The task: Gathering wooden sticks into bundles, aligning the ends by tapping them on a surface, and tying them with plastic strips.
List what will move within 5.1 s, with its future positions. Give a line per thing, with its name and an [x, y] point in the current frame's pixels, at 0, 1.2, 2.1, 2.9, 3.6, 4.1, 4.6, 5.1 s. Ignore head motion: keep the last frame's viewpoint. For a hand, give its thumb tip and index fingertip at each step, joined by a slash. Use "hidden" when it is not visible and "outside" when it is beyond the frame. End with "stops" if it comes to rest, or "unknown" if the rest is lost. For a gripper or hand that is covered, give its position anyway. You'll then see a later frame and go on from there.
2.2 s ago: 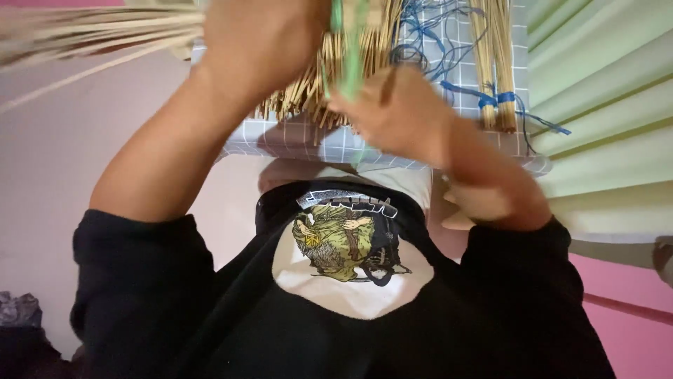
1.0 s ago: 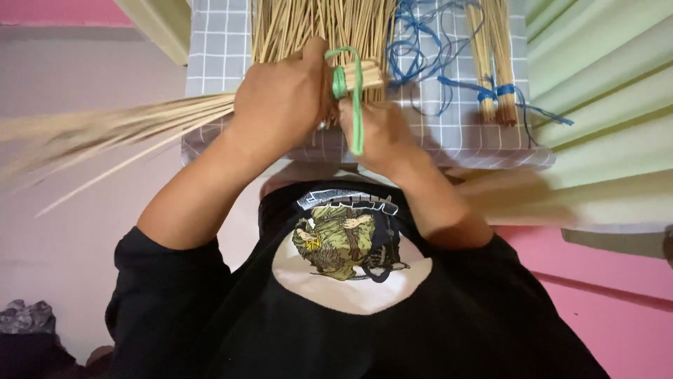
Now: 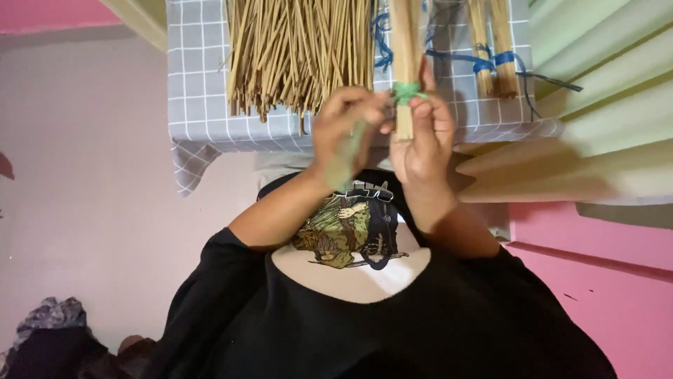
bundle of wooden sticks with green tie: [407, 47] [369, 70] [367, 76] [317, 78] [368, 80] [365, 83] [361, 87] [355, 91]
green plastic strip: [405, 93] [381, 125] [384, 147] [366, 125] [378, 137] [386, 144] [363, 133] [356, 124]
left hand: [378, 105]/[386, 97] [378, 156]/[369, 107] [366, 130]/[374, 126] [359, 123]/[361, 107] [375, 130]/[374, 93] [363, 146]/[371, 140] [353, 125]/[357, 121] [357, 127]/[359, 129]
right hand: [426, 105]/[411, 102] [379, 139]/[370, 134] [379, 163]/[368, 156] [354, 147]/[354, 151] [373, 143]/[379, 154] [376, 140]/[379, 148] [380, 127]/[372, 125] [362, 124]/[353, 109]

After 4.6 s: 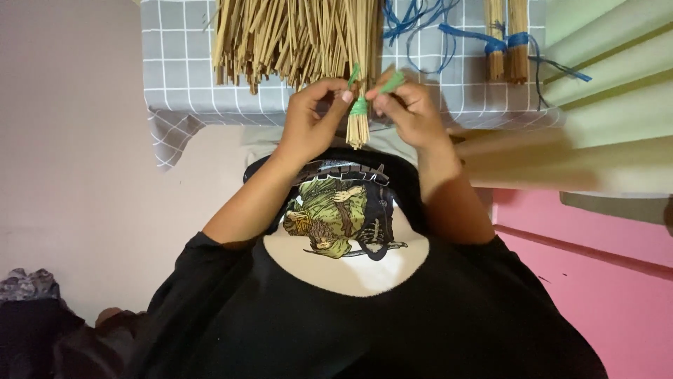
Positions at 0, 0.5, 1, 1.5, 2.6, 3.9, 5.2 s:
bundle of wooden sticks with green tie: [361, 53] [353, 57] [359, 57] [356, 61] [512, 17] outside outside
green plastic strip: [361, 104] [352, 94] [353, 113] [351, 110] [488, 68] [518, 33] [518, 33]
left hand: [351, 96]/[355, 91] [355, 98]/[357, 99] [352, 106]/[356, 89] [336, 86]/[319, 56] [302, 116]/[301, 108] outside outside/[214, 4]
right hand: [379, 98]/[371, 97] [360, 94]/[351, 77] [361, 96]/[357, 95] [381, 94]/[374, 103] [494, 100]/[529, 52] [463, 107]/[508, 69] [422, 89]/[421, 72]

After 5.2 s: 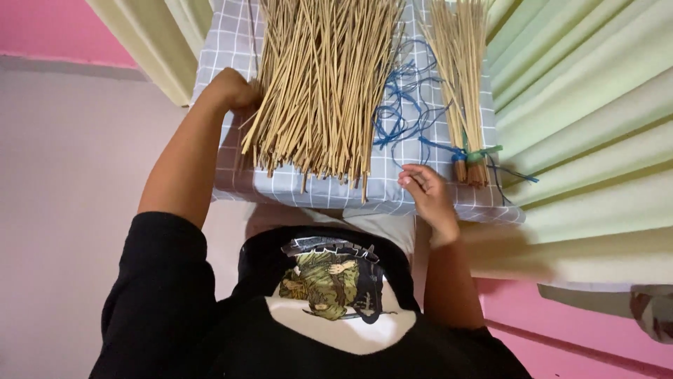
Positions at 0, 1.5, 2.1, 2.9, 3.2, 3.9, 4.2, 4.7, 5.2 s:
loose bunch of wooden sticks: hidden [224, 55] [173, 40] [297, 128] [255, 105] [302, 109] [365, 124] [337, 122] [386, 133]
left hand: [256, 91]/[240, 101] [237, 30]/[242, 29] outside/[204, 10] [303, 138]/[321, 134] [264, 117]/[285, 132] [316, 138]/[325, 144] [349, 167]/[351, 173] [336, 160]/[341, 177] [336, 159]/[345, 167]
right hand: [404, 180]/[403, 168] [407, 179]/[406, 168] [411, 172]/[408, 165] [325, 196]/[314, 199] [356, 193]/[340, 189] [409, 144]/[397, 130] [355, 157]/[347, 166] [371, 153]/[362, 147] [375, 155]/[365, 157]

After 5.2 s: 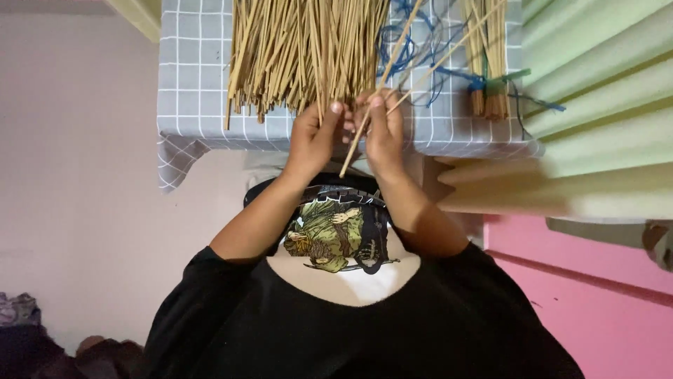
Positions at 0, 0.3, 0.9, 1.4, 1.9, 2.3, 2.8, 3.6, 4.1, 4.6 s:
loose bunch of wooden sticks: [391, 68] [407, 79] [402, 81] [400, 85] [409, 68] [428, 79] [419, 74] [491, 58] [513, 46] [521, 43]
left hand: [335, 105]/[345, 114] [341, 120]/[352, 131] [349, 120]/[364, 123] [351, 129]/[360, 144] [338, 119]/[344, 122] [328, 111]/[346, 116] [352, 129]/[353, 143] [351, 131]/[348, 142] [276, 42]/[266, 54] [311, 21]/[301, 14]
right hand: [378, 97]/[368, 99] [379, 110]/[369, 108] [381, 104]/[366, 111] [361, 108]/[356, 112] [367, 92]/[361, 102] [401, 82]/[383, 90] [353, 109]/[352, 103] [467, 46]/[454, 47] [449, 66]/[435, 88] [439, 75]/[430, 100]

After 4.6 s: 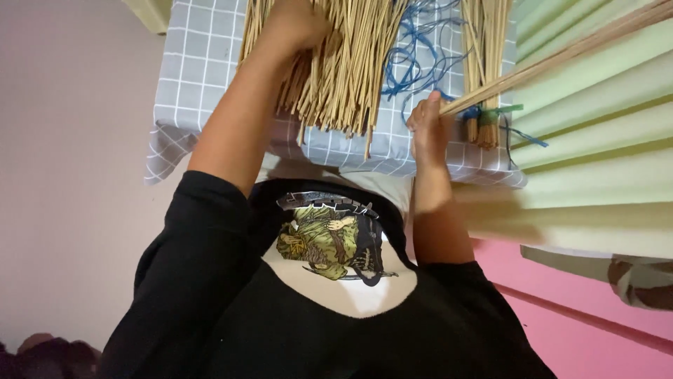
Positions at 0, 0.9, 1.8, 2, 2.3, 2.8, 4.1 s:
loose bunch of wooden sticks: [515, 77] [433, 68] [441, 67] [436, 71] [437, 68] [442, 72] [496, 69]
left hand: [322, 34]/[313, 26] [342, 93]/[335, 115] [345, 106]/[342, 133] [350, 115]/[346, 143] [342, 108]/[344, 133] [347, 115]/[351, 137] [264, 48]/[245, 48]
right hand: [439, 98]/[428, 120] [383, 82]/[370, 76] [402, 77]/[388, 75] [380, 88]/[374, 93] [400, 81]/[392, 72] [407, 73]/[388, 92] [436, 90]/[429, 106]

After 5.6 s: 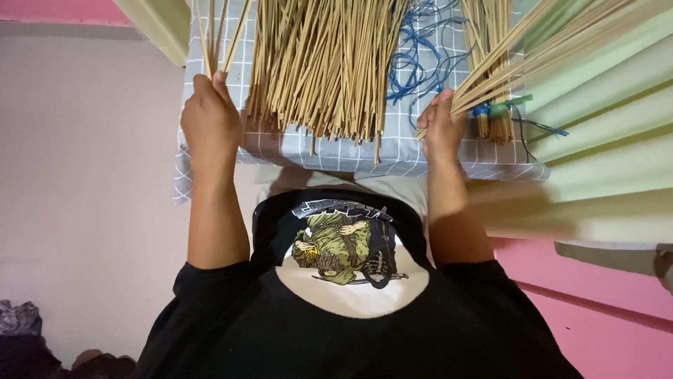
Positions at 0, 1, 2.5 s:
loose bunch of wooden sticks: [505, 68] [463, 82] [432, 71]
small handful of wooden sticks: [216, 47] [334, 67] [357, 76]
left hand: [222, 74]/[218, 95] [338, 115]/[349, 124] [350, 124]/[350, 142]
right hand: [454, 91]/[433, 105] [399, 87]/[378, 98] [368, 100]/[367, 108]

